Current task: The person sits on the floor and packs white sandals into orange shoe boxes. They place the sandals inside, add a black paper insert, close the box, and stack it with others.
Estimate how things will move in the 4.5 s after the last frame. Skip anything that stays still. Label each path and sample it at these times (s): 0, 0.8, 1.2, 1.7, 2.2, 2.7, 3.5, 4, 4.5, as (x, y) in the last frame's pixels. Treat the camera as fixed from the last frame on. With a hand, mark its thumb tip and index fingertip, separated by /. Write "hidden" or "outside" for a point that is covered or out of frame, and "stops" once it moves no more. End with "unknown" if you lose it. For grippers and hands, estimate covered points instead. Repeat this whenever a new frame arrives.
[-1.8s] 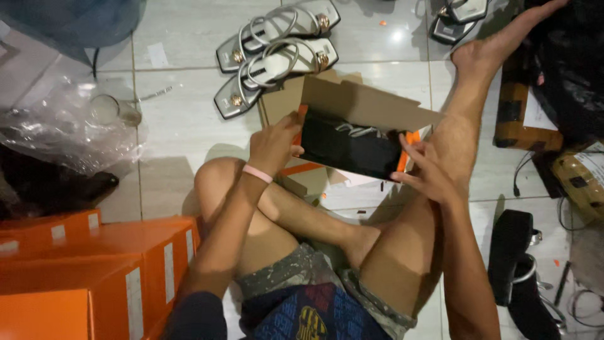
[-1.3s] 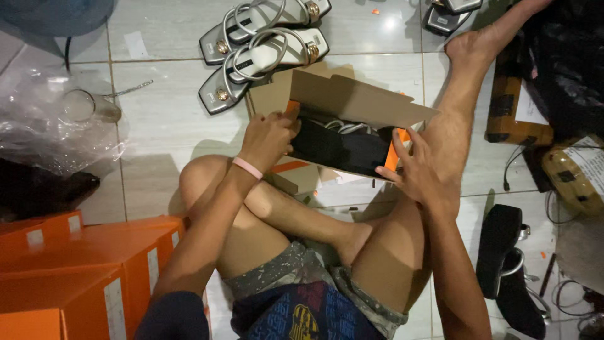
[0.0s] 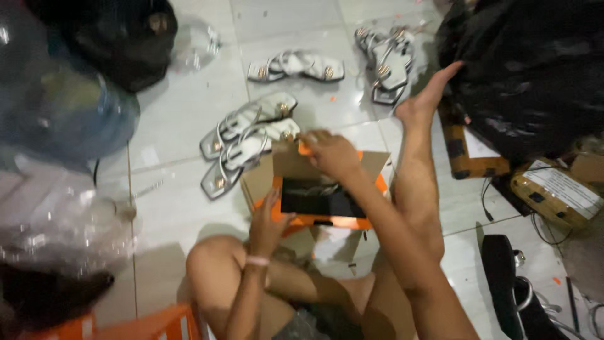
left hand: (294, 215)/(273, 187) (303, 222)/(306, 209) (304, 227)/(305, 213) (309, 230)/(310, 223) (314, 229)/(311, 224) (313, 223)/(310, 214) (313, 224)/(318, 209) (324, 245)/(322, 232) (328, 236)/(324, 232)
right hand: (309, 158)/(298, 131) (347, 226)/(332, 206) (345, 231)/(332, 209) (331, 235)/(329, 224) (334, 229)/(335, 221) (330, 226)/(333, 219) (322, 219)/(328, 213) (481, 47)/(445, 32) (531, 68)/outside

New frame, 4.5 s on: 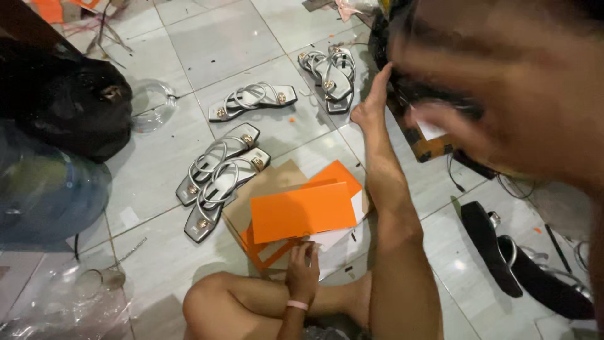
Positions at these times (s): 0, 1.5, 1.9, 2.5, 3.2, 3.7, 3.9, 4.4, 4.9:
orange shoe box: (302, 213) outside outside outside hidden hidden hidden hidden hidden
orange shoe box with brown interior: (332, 177) (332, 177) (332, 177) (332, 177) (309, 169) (313, 223) (319, 217) stops
left hand: (316, 249)/(312, 247) outside outside (281, 266)/(284, 244) (313, 234)/(300, 212) (271, 242)/(254, 227) (283, 234)/(275, 214) (297, 224)/(297, 210) (299, 224)/(283, 203)
right hand: (398, 69)/(389, 4) (323, 212)/(314, 207) (327, 227)/(317, 227) (344, 230)/(335, 219) (341, 224)/(337, 203) (323, 231)/(340, 221) (320, 222)/(335, 202) (332, 212)/(339, 201) (353, 215)/(352, 199)

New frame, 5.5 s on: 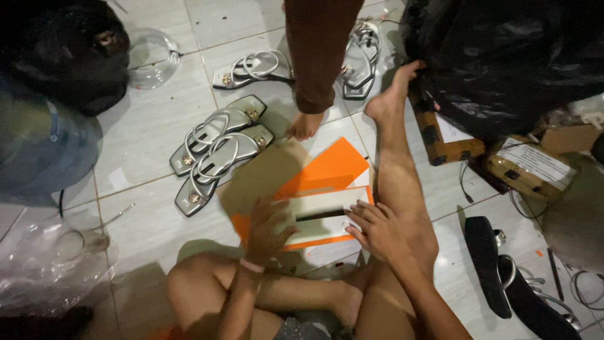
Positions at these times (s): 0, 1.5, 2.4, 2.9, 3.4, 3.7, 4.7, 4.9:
orange shoe box with brown interior: (319, 219) (287, 216) (289, 215) (287, 206) stops
white strappy sandal with gold ornament: (357, 64) (357, 64) (424, 24) (288, 254) (185, 259) (222, 266) (249, 293) (248, 279)
white strappy sandal with gold ornament: hidden hidden (417, 40) (350, 278) (334, 263) (308, 272) stops
left hand: (299, 226)/(286, 215) (186, 210)/(202, 200) (197, 198)/(208, 194) (234, 266)/(236, 245) (173, 260)/(196, 239) (200, 257)/(218, 243) (235, 302)/(243, 290) (244, 311)/(232, 297)
right hand: (351, 229)/(352, 215) (391, 90)/(378, 86) (416, 79)/(419, 71) (391, 268)/(379, 243) (370, 251)/(366, 233) (334, 242)/(331, 231) (278, 294)/(275, 287) (276, 301)/(275, 294)

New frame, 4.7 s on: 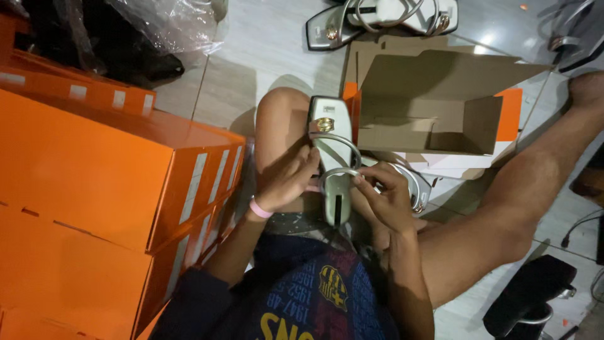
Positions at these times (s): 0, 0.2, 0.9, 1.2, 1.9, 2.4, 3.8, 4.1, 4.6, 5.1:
white strappy sandal with gold ornament: (332, 159) (339, 147) (329, 146) (332, 154) (331, 161) (332, 157) (327, 161) (329, 159) (329, 162) (325, 164)
left hand: (317, 156)/(322, 151) (321, 169)/(315, 150) (321, 182)/(321, 175) (323, 180)/(326, 173) (325, 194)/(327, 188) (335, 199)/(336, 196) (320, 192)/(321, 186) (333, 190)/(322, 190) (321, 187)/(317, 186) (319, 186)/(320, 178)
right hand: (355, 179)/(356, 172) (345, 183)/(348, 177) (351, 182)/(357, 180) (348, 184)/(357, 184) (356, 201)/(346, 192) (346, 203)/(344, 196) (349, 204)/(346, 194) (336, 199)/(335, 188) (338, 197)/(335, 190) (428, 203)/(438, 192)

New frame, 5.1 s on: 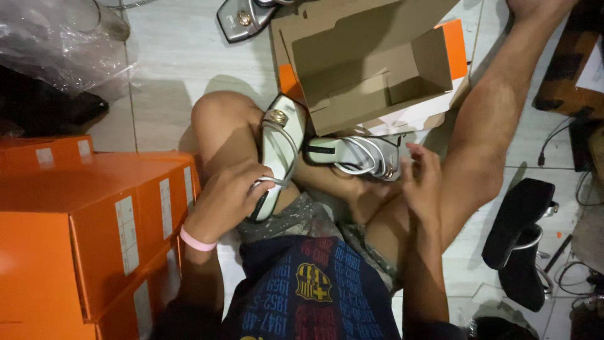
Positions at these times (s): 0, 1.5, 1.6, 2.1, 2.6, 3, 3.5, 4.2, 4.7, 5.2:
white strappy sandal with gold ornament: (354, 156) (351, 152) (352, 152) (372, 179) (362, 185) (344, 188) (365, 188) (366, 203) (377, 206) (371, 209)
left hand: (272, 182)/(272, 173) (355, 206)/(356, 194) (361, 209)/(362, 197) (352, 190)/(356, 177) (363, 217)/(365, 215) (343, 217)/(347, 220) (360, 225)/(366, 213) (346, 213)/(346, 208) (348, 215)/(349, 209) (366, 229)/(366, 226)
right hand: (395, 161)/(402, 146) (380, 164)/(373, 167) (381, 158)/(373, 162) (378, 201)/(380, 184) (385, 221)/(379, 215) (360, 228)/(358, 227) (378, 227)/(376, 231) (375, 230)/(374, 233) (369, 232)/(368, 227) (378, 241)/(378, 233)

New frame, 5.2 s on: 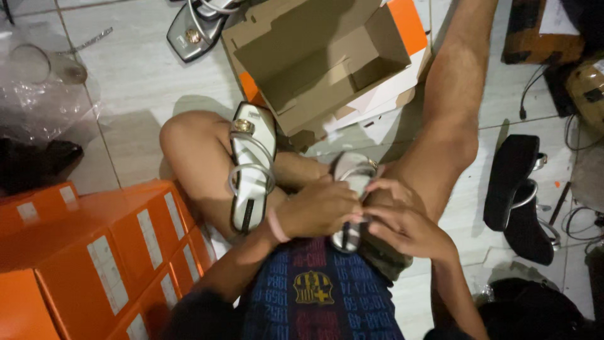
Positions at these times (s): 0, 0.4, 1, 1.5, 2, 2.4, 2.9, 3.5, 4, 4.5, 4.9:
white strappy sandal with gold ornament: (350, 198) (341, 198) (339, 194) (330, 202) (327, 190) (341, 196) (351, 194) (351, 187) (352, 182) (334, 189) (336, 185)
left hand: (353, 218)/(353, 215) (344, 214)/(342, 212) (339, 215)/(349, 210) (324, 212)/(324, 209) (338, 219)/(332, 210) (321, 209)/(318, 208) (337, 212)/(331, 202) (348, 213)/(343, 208) (350, 207)/(351, 204) (333, 203)/(333, 204) (354, 215)/(353, 211)
right hand: (367, 227)/(366, 219) (374, 229)/(372, 224) (353, 224)/(351, 212) (368, 232)/(368, 235) (346, 221)/(347, 220) (348, 217)/(348, 214) (353, 219)/(352, 211) (366, 222)/(365, 218) (361, 218)/(359, 205) (375, 225)/(376, 223) (364, 214)/(364, 215)

